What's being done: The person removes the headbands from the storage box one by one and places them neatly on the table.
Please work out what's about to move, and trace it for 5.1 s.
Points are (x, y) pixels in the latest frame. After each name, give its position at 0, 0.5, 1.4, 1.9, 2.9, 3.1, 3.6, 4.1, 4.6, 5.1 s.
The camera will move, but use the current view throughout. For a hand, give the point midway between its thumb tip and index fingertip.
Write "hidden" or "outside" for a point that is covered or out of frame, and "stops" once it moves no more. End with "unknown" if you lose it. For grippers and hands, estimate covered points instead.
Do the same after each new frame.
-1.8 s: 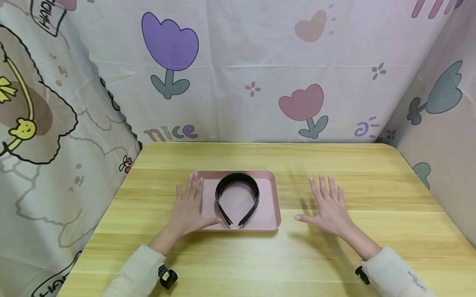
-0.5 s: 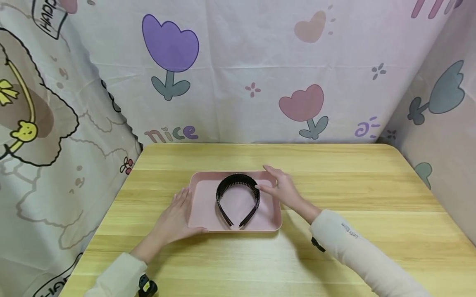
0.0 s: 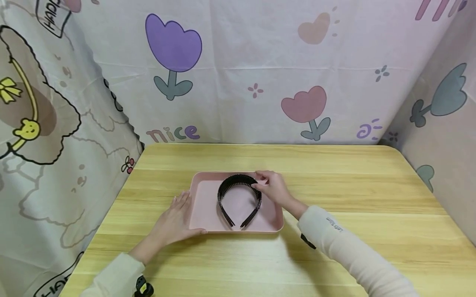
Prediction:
black toothed headband: (239, 196) (240, 196) (239, 194) (243, 188) (276, 179) (283, 177) (297, 178) (302, 180) (301, 182) (300, 183)
right hand: (250, 179) (246, 182) (246, 180) (254, 176) (286, 168) (294, 167) (308, 168) (312, 171) (311, 172) (308, 174)

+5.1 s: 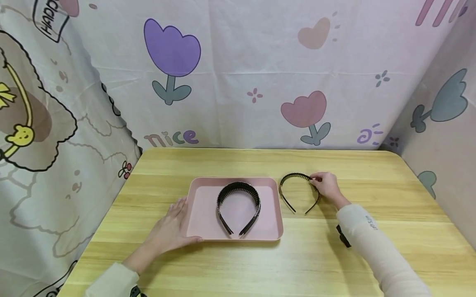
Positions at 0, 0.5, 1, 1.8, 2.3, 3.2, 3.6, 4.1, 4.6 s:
right hand: (308, 180) (309, 179) (307, 172) (289, 176) (270, 182) (249, 191) stops

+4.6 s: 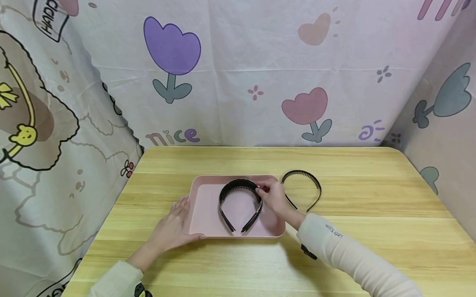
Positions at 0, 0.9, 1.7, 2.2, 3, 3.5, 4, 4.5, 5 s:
black toothed headband: (241, 200) (256, 192) (282, 188) (304, 187) (332, 186) (339, 187) (345, 188) stops
right hand: (251, 189) (268, 181) (294, 178) (316, 179) (346, 179) (352, 180) (360, 182) stops

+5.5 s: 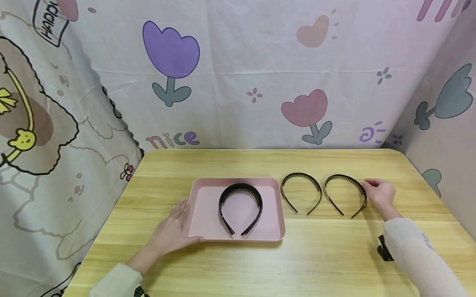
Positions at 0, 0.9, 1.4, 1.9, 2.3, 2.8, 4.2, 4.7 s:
right hand: (363, 183) (340, 173) (318, 174) (301, 176) (286, 178) (265, 182) (252, 196) (252, 193)

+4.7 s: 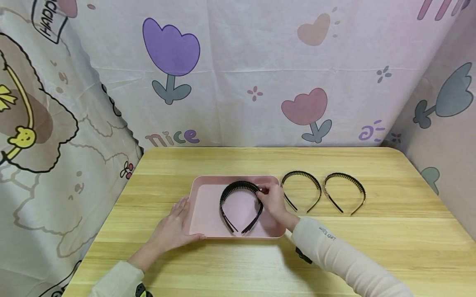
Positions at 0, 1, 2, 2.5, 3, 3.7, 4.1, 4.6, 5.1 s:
black toothed headband: (242, 202) (251, 196) (290, 208) (308, 221) (313, 231) (312, 239) stops
right hand: (253, 191) (263, 186) (304, 199) (322, 213) (328, 224) (325, 231) (325, 232) (326, 229) (318, 203)

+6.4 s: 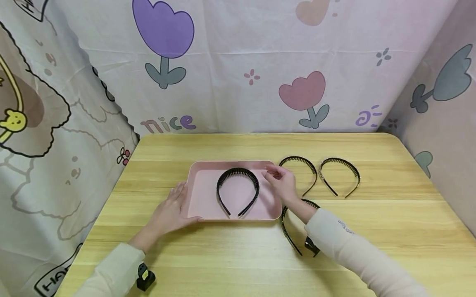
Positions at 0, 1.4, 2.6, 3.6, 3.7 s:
black toothed headband: (238, 188) (237, 189) (239, 187) (258, 185) (261, 186)
right hand: (260, 171) (248, 179) (248, 176) (270, 173) (273, 174)

